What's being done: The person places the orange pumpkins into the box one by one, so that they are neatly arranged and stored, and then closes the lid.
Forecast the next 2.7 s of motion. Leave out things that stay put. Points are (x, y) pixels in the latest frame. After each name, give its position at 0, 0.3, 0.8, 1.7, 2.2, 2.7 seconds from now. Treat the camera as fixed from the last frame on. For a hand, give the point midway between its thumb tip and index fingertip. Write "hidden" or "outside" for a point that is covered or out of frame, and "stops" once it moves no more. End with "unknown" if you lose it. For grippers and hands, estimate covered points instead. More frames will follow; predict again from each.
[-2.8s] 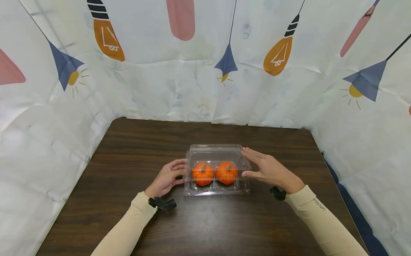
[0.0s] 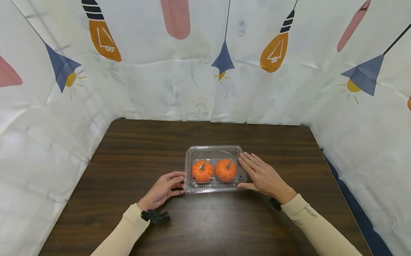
left hand: (178, 178) (179, 184) (180, 194) (183, 195) (183, 197) unknown
right hand: (234, 175) (234, 175) (233, 175) (246, 165) (245, 180) unknown

